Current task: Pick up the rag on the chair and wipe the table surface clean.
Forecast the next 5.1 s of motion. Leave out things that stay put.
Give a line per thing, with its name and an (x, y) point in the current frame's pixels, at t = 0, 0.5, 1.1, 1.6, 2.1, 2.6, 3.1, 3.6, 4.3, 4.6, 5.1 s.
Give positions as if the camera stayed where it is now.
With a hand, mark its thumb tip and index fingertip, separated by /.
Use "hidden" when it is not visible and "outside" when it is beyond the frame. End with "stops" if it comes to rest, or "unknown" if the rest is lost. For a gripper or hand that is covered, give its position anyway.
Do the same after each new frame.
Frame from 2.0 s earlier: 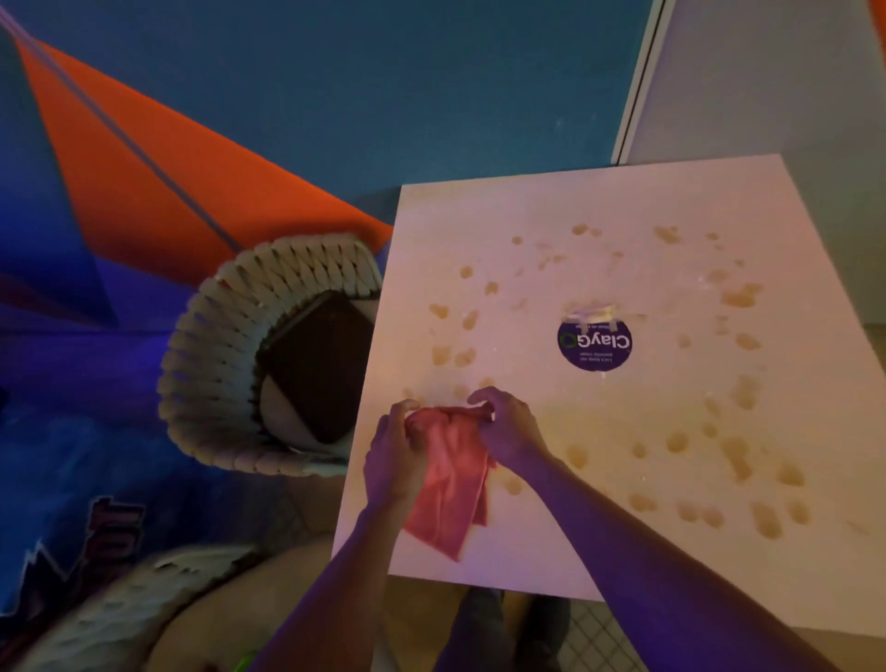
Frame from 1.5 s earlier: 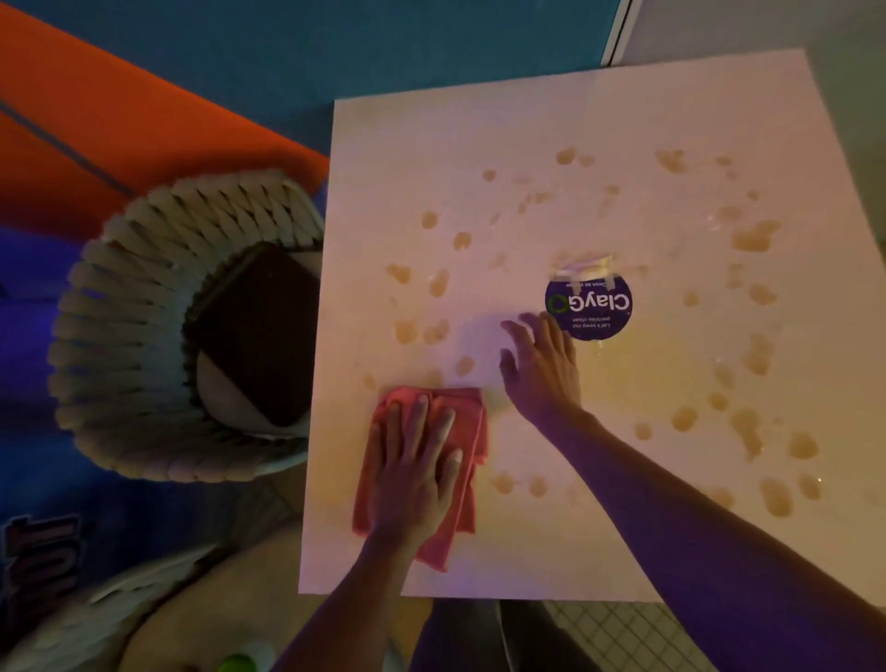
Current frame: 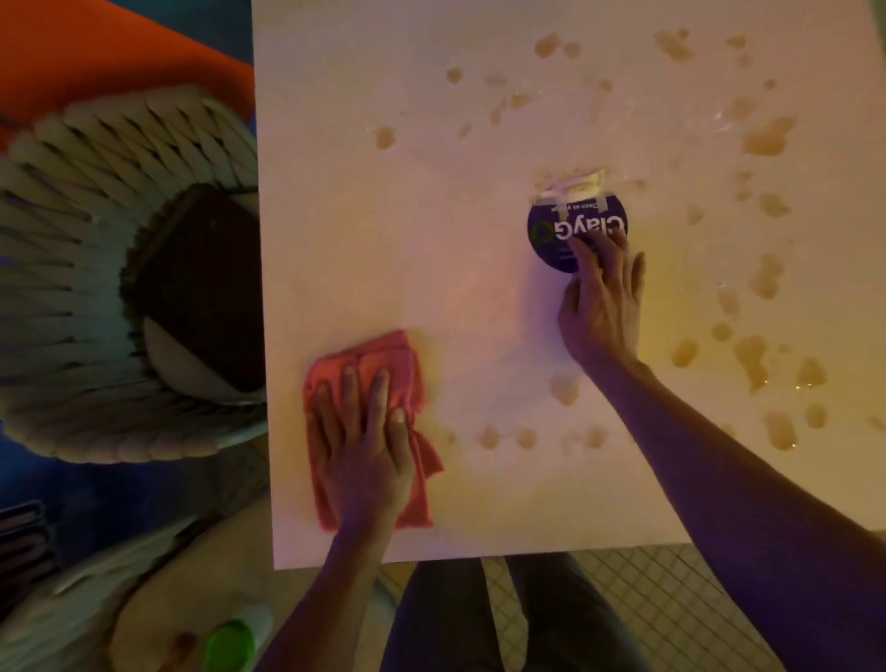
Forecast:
pink rag: (368, 432) (460, 376) (516, 407) (535, 295) (417, 424) (541, 477) (399, 380) (360, 267) (297, 78) (367, 33) (287, 42)
left hand: (392, 417)/(377, 378) (483, 353)/(454, 321) (547, 401)/(558, 362) (568, 283)/(553, 244) (445, 411)/(435, 365) (568, 483)/(572, 435) (423, 363)/(395, 329) (385, 240)/(350, 218) (318, 55)/(285, 35) (388, 12)/outside (296, 21)/outside
right hand: (579, 282)/(577, 242) (622, 289)/(620, 244) (646, 278)/(648, 239) (641, 271)/(641, 237) (643, 276)/(639, 244) (629, 281)/(627, 251) (613, 285)/(617, 250) (561, 181)/(564, 154) (535, 94)/(546, 62) stops

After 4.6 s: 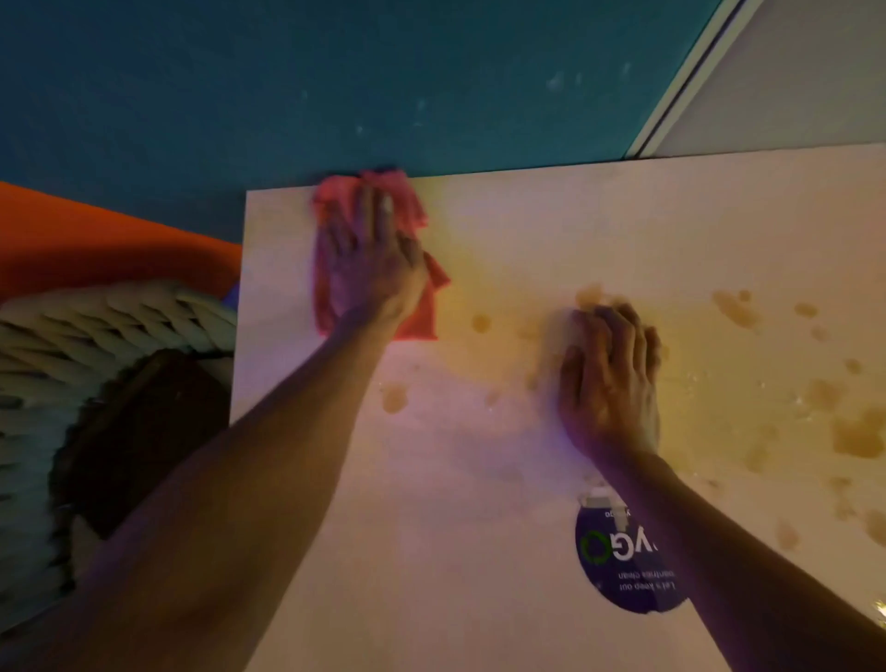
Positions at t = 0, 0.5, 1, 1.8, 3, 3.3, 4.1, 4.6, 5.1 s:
pink rag: (377, 258) (280, 261) (444, 390) (514, 291) (590, 378) (489, 355) (597, 348) (605, 285) (841, 227)
left hand: (403, 240)/(378, 198) (294, 242)/(285, 206) (472, 381)/(465, 330) (544, 272)/(508, 241) (617, 383)/(614, 329) (519, 342)/(492, 295) (507, 382)/(472, 348) (516, 356)/(486, 326) (559, 293)/(533, 255)
right hand: (579, 353)/(588, 317) (582, 352)/(587, 315) (582, 353)/(589, 316) (683, 363)/(680, 318) (690, 360)/(685, 317) (690, 363)/(683, 315) (687, 341)/(686, 304) (577, 282)/(577, 238) (818, 211)/(827, 174)

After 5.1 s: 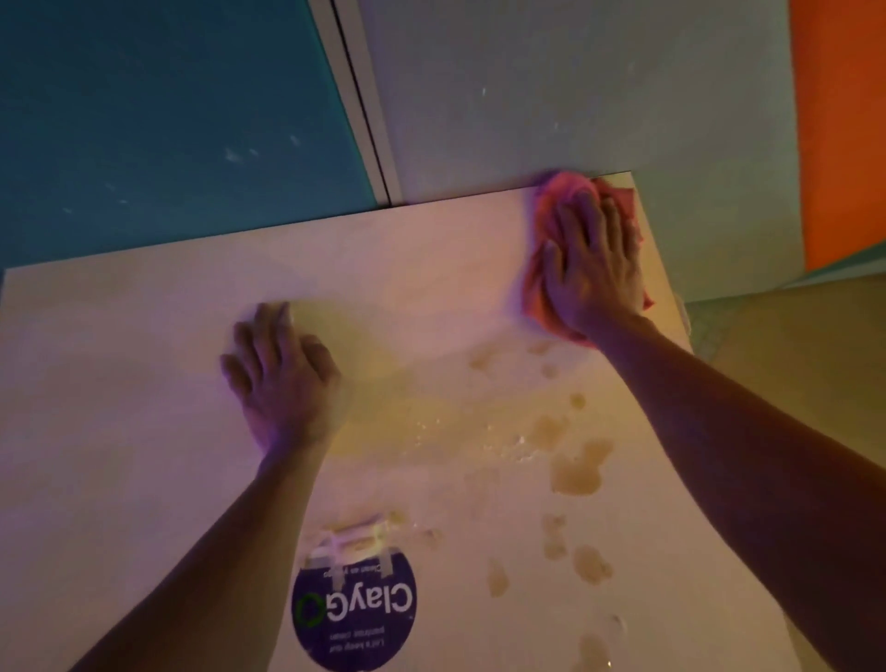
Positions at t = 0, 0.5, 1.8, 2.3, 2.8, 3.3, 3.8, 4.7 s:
pink rag: (587, 259) (559, 251) (548, 316) (630, 497) (603, 325) (516, 549) (491, 556) (459, 667)
left hand: (307, 349)/(281, 313) (312, 347)/(284, 309) (316, 350)/(300, 316) (385, 469)/(360, 426) (377, 464)/(360, 420) (373, 480)/(360, 438) (325, 618)/(309, 563) (312, 633)/(308, 575)
right hand: (554, 248)/(567, 210) (520, 242)/(544, 210) (509, 319)/(522, 275) (581, 496)/(601, 438) (553, 324)/(572, 279) (460, 571)/(475, 505) (429, 571)/(450, 506) outside/(411, 629)

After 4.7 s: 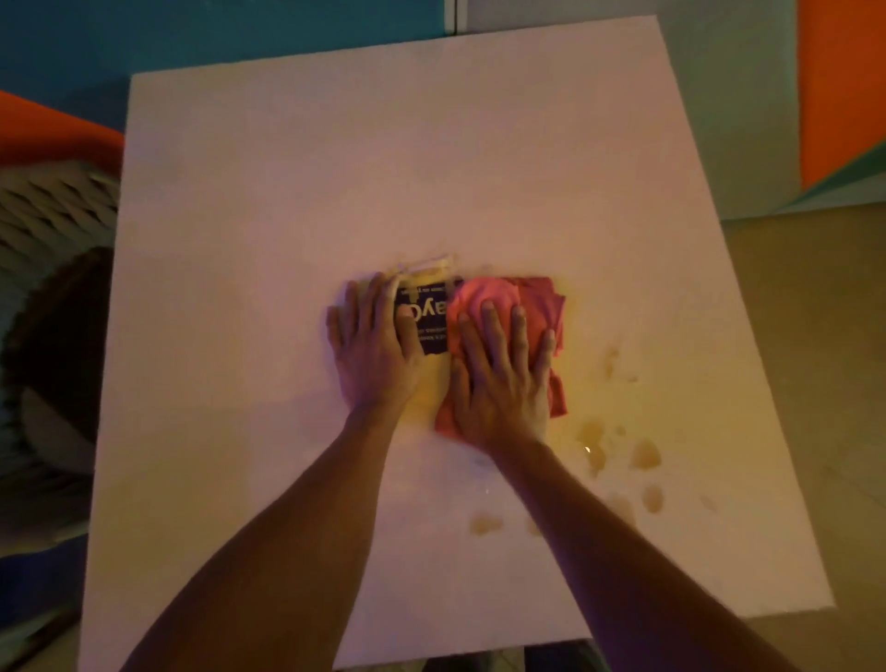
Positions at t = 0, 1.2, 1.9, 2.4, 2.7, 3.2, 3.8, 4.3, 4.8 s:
pink rag: (503, 358) (632, 437) (650, 364) (628, 545) (571, 434) (450, 541) (427, 552) (636, 552) (684, 406)
left hand: (398, 315)/(391, 284) (432, 465)/(416, 419) (433, 465)/(418, 420) (346, 493)/(328, 453) (310, 506)/(286, 462) (297, 510)/(282, 463) (295, 510)/(281, 462) (364, 492)/(355, 443) (486, 309)/(468, 274)
right hand: (462, 365)/(470, 320) (589, 435)/(604, 389) (602, 359)/(625, 318) (587, 552)/(605, 498) (525, 423)/(549, 380) (414, 553)/(419, 500) (382, 562)/(395, 506) (591, 549)/(620, 499) (638, 402)/(665, 356)

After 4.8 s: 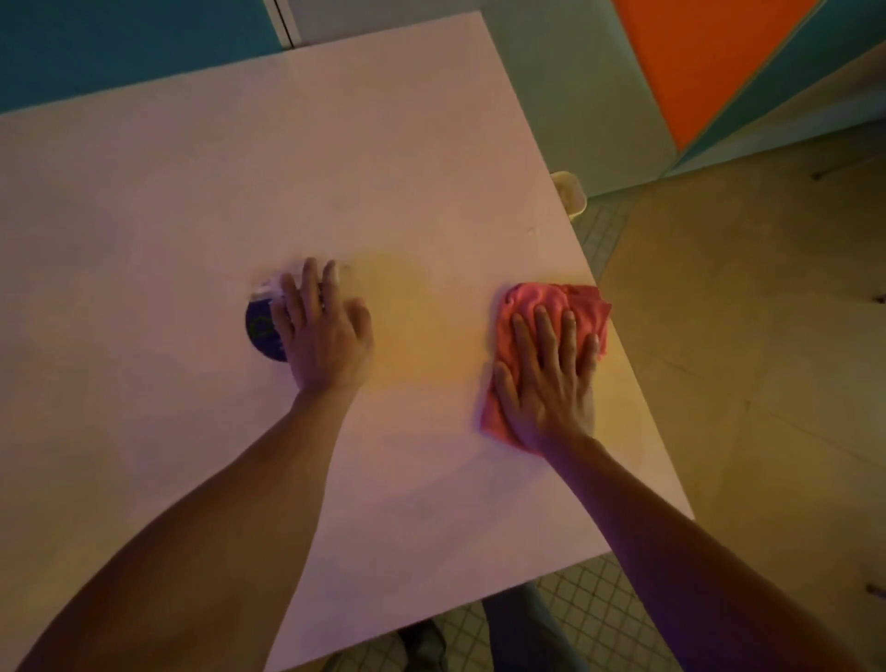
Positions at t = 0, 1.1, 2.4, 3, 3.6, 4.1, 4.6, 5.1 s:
pink rag: (545, 364) (586, 370) (581, 388) (501, 470) (338, 469) (271, 518) (220, 478) (172, 612)
left hand: (352, 305)/(330, 274) (360, 290)/(339, 261) (210, 551)/(177, 513) (211, 547)/(178, 512) (148, 575)/(128, 534) (81, 586)/(58, 545) (79, 586)/(62, 544) (112, 587)/(102, 539)
right hand: (505, 369)/(524, 322) (559, 373)/(584, 335) (553, 386)/(579, 349) (460, 475)/(489, 434) (295, 478)/(322, 430) (232, 536)/(258, 482) (176, 495)/(192, 444) (182, 605)/(192, 543)

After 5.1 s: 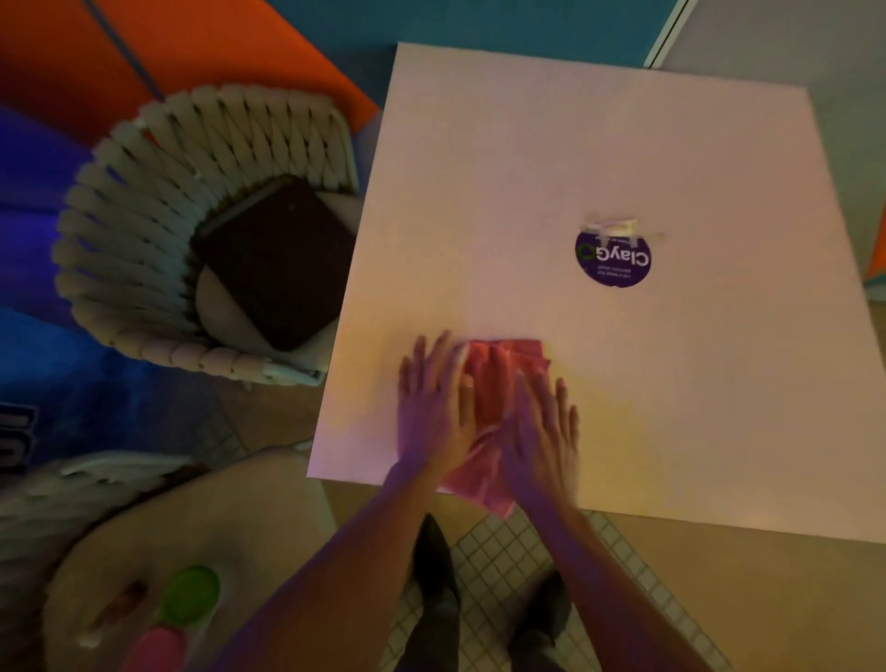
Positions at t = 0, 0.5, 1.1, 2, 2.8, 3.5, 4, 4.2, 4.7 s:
pink rag: (496, 420) (417, 404) (375, 280) (393, 152) (433, 101) (453, 194) (448, 233) (447, 253) (412, 237)
left hand: (463, 382)/(462, 346) (424, 388)/(422, 352) (370, 246)/(350, 258) (393, 113)/(372, 133) (456, 84)/(443, 65) (442, 195)/(428, 169) (438, 226)/(432, 240) (420, 249)/(416, 261) (376, 226)/(380, 238)
right hand: (509, 417)/(519, 378) (527, 338)/(540, 310) (517, 266)/(532, 234) (500, 215)/(520, 186) (497, 155)/(511, 128) (489, 164)/(490, 161) (458, 204)/(475, 209) (469, 233)/(472, 248) (421, 189)/(429, 220)

